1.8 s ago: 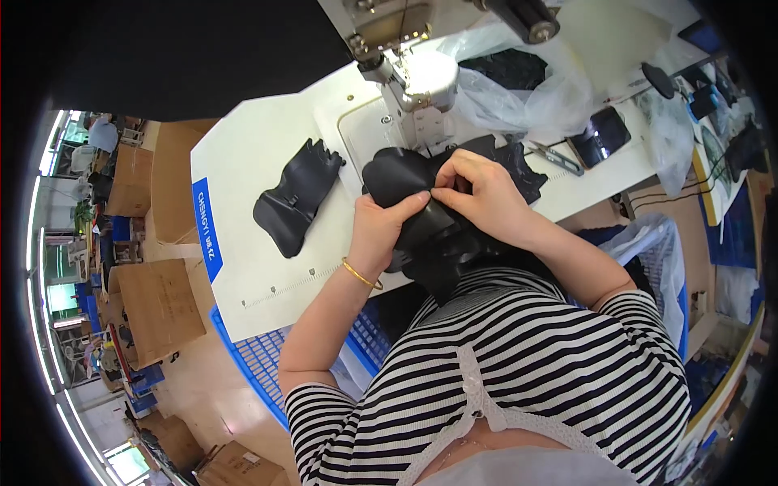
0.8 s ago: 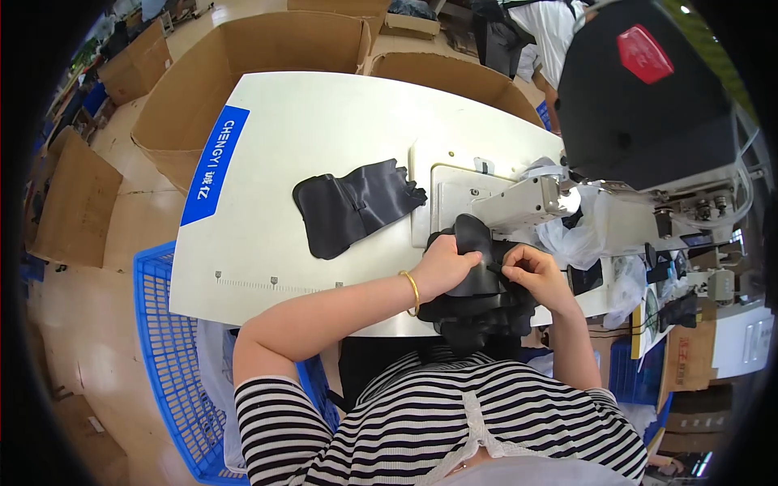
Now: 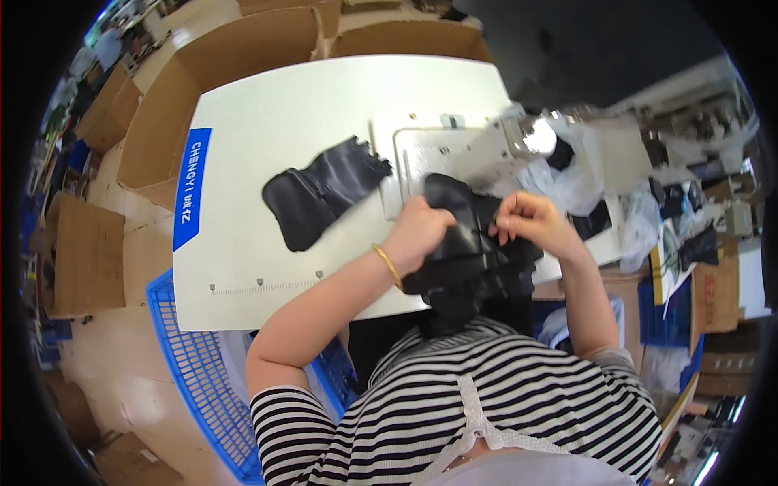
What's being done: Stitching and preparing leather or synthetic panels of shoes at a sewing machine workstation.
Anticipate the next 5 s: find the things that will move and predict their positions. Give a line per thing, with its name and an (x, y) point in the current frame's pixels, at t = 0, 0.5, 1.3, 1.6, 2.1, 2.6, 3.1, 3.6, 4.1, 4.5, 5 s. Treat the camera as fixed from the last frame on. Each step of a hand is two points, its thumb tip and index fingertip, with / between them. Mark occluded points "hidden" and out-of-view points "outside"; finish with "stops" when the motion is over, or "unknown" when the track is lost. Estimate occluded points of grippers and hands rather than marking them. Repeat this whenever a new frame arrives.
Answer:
black leather shoe panel: (472, 226) (473, 240) (520, 236) (525, 232) (528, 223) (525, 220) (523, 224) (528, 211) (527, 150) (524, 144) (521, 142)
left hand: (452, 217)/(451, 217) (468, 218)/(465, 212) (517, 234)/(507, 206) (530, 241)/(520, 214) (527, 231)/(518, 212) (521, 226)/(510, 204) (521, 233)/(509, 204) (518, 219)/(508, 190) (506, 148)/(497, 128) (505, 132)/(501, 121) (497, 128)/(495, 119)
right hand: (503, 222)/(505, 221) (481, 224)/(482, 226) (522, 295)/(518, 293) (539, 241)/(531, 221) (530, 240)/(533, 220) (528, 236)/(534, 215) (542, 227)/(539, 218) (558, 218)/(550, 212) (563, 151)/(542, 166) (556, 140)/(543, 137) (558, 135)/(541, 141)

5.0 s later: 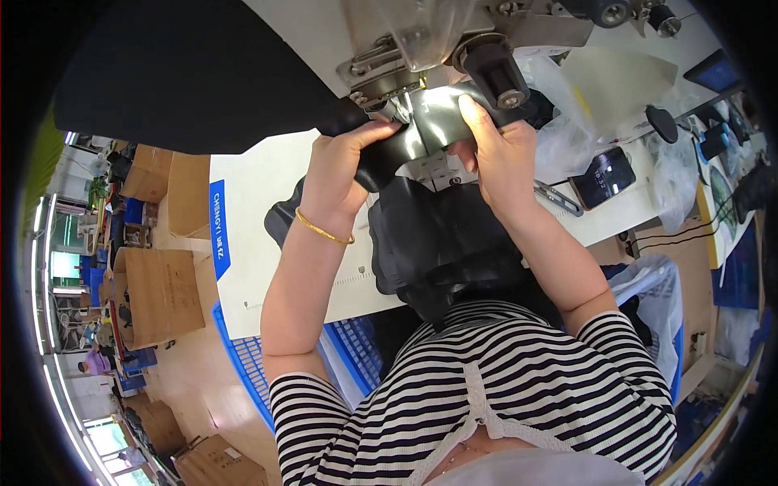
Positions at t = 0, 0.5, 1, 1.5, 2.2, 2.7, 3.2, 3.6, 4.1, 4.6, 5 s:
black leather shoe panel: (423, 129) (422, 137) (438, 182) (435, 202) (438, 202) (436, 208) (436, 206) (426, 188) (427, 132) stops
small black strap tab: hidden hidden (419, 200) (437, 213) (438, 215) (435, 220) (432, 219) (417, 190) hidden hidden hidden
left hand: (391, 127)/(386, 118) (359, 132)/(368, 126) (395, 200)/(396, 177) (425, 221)/(414, 186) (428, 221)/(410, 189) (425, 226)/(413, 197) (423, 225)/(407, 192) (405, 193)/(398, 169) (395, 127)/(392, 121) stops
right hand: (466, 102)/(451, 116) (468, 99)/(455, 116) (456, 190)/(457, 159) (452, 209)/(449, 185) (449, 219)/(450, 191) (447, 224)/(444, 202) (450, 216)/(448, 196) (469, 188)/(462, 188) (464, 122)/(455, 133) (459, 124)/(452, 132) (462, 117)/(452, 127)

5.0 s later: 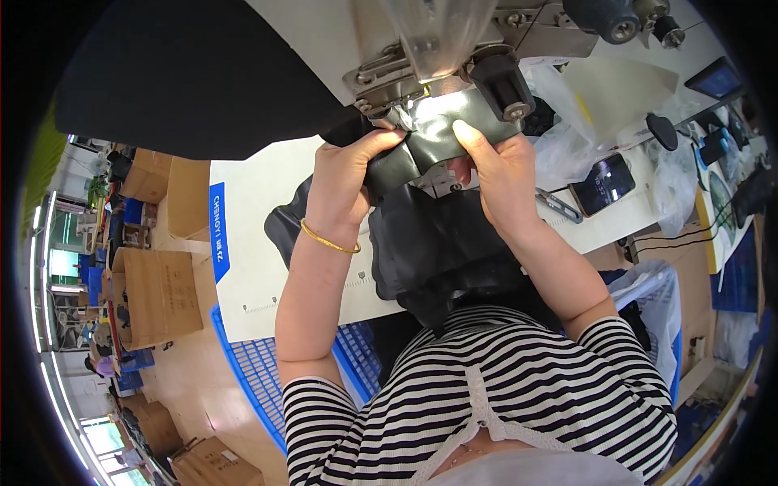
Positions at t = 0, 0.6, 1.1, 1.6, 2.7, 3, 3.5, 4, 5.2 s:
black leather shoe panel: (425, 136) (422, 140) (306, 186) (305, 216) stops
black leather shoe panel: (438, 238) (438, 238) (438, 238) (438, 238) (443, 239) (441, 242) (436, 248) (434, 237) (457, 249)
left hand: (395, 130)/(393, 126) (354, 127)/(369, 119) (279, 182)/(276, 177) (383, 228)/(361, 221) (400, 219)/(396, 214) (412, 240)/(411, 229) (418, 230)/(423, 232) (420, 233)/(416, 223) (444, 252)/(435, 230)
right hand: (463, 124)/(452, 133) (463, 125)/(459, 134) (514, 103)/(506, 101) (508, 106)/(515, 102) (521, 118)/(521, 109) (512, 112)/(512, 103) (442, 232)/(446, 237) (468, 248)/(474, 264) (464, 255)/(462, 232)

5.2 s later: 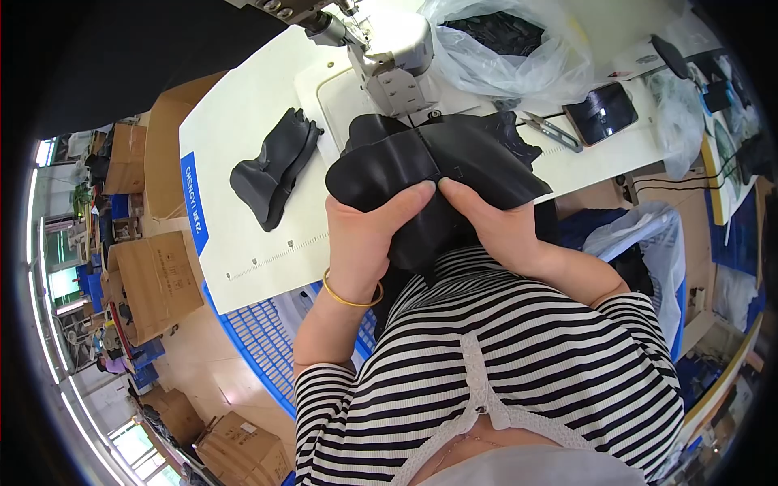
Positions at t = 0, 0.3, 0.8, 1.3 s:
black leather shoe panel: (435, 177) (436, 178) (430, 157) (393, 77)
left hand: (422, 183)/(410, 158) (425, 185)/(406, 157) (408, 170)/(391, 141) (356, 81)/(351, 68)
right hand: (448, 187)/(443, 159) (445, 185)/(443, 164) (469, 145)/(458, 133) (431, 50)/(420, 60)

